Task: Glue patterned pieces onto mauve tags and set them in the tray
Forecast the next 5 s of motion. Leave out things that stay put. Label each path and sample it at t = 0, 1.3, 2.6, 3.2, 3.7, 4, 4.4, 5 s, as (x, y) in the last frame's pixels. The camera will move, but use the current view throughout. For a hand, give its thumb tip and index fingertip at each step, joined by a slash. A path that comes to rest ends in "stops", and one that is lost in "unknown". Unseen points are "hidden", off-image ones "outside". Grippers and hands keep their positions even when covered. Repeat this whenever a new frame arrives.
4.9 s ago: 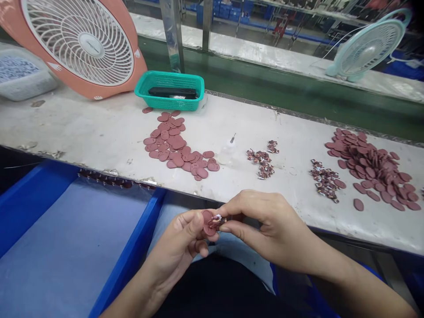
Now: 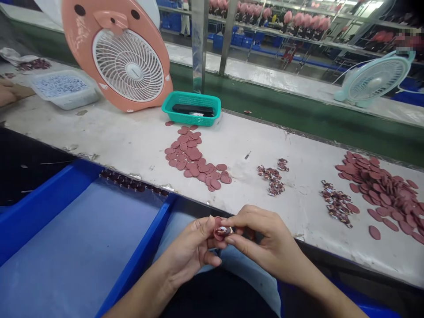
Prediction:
translucent glue bottle: (240, 168) (240, 168) (238, 167) (236, 191) (235, 206) (245, 202) (303, 244) (292, 250)
mauve oval tag: (219, 231) (134, 197) hidden hidden hidden hidden hidden hidden
small patterned piece: (224, 231) (135, 195) hidden hidden hidden hidden hidden hidden
mauve oval tag: hidden hidden hidden (214, 213) (207, 216) (213, 214) (224, 212) (226, 219)
left hand: (216, 216)/(228, 229) (142, 192)/(139, 195) (190, 168)/(195, 165) (214, 200)/(217, 207) (209, 222)/(206, 206) unknown
right hand: (229, 237)/(219, 226) (271, 151)/(273, 154) (237, 178)/(237, 164) (212, 205)/(221, 195) (211, 207)/(216, 205) (234, 208)/(239, 195) (300, 260)/(289, 225) (289, 266)/(281, 231)

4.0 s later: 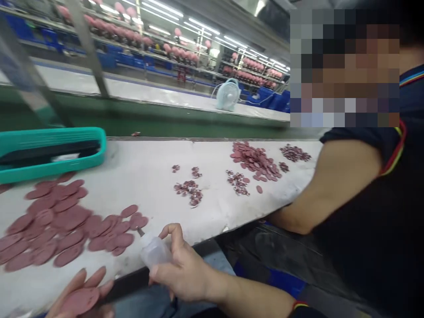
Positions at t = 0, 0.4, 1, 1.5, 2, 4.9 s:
translucent glue bottle: (156, 254) (207, 270) (196, 294) (195, 297) (196, 293) (158, 203)
mauve oval tag: outside (119, 303) (120, 315) outside outside (101, 313)
right hand: (141, 277)/(155, 243) (208, 290)/(198, 250) (195, 317)/(188, 270) (193, 314)/(186, 274) (195, 312)/(189, 269) (199, 177)/(201, 176)

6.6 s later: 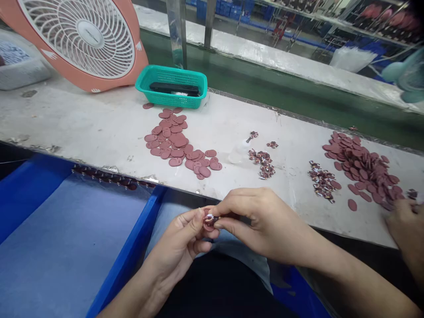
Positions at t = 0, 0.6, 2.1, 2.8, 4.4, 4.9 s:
mauve oval tag: (209, 221) (208, 220) (194, 220) (186, 194) (115, 214) (125, 214)
small patterned piece: (211, 219) (209, 218) (196, 218) (182, 202) (116, 210) (125, 211)
left hand: (212, 214)/(213, 218) (214, 214)/(212, 218) (195, 207)/(200, 215) (170, 203)/(176, 206) (121, 209)/(121, 210) (126, 210)/(127, 210)
right hand: (218, 219)/(208, 220) (216, 220)/(210, 220) (211, 226)/(199, 210) (193, 208)/(187, 200) unknown

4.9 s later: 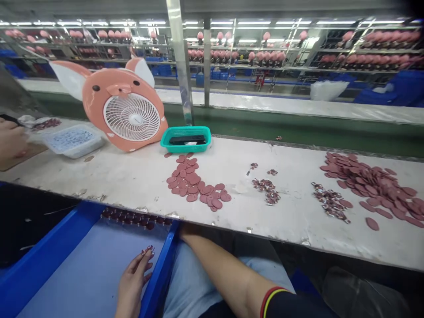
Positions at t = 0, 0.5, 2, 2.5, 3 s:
translucent glue bottle: (242, 184) (242, 184) (243, 183) (259, 201) (244, 216)
mauve oval tag: (148, 254) (190, 230) hidden hidden hidden
small patterned piece: (149, 250) (191, 228) hidden hidden hidden
mauve oval tag: hidden hidden hidden (214, 239) (238, 260)
left hand: (151, 249)/(150, 250) (191, 233)/(190, 224) unknown

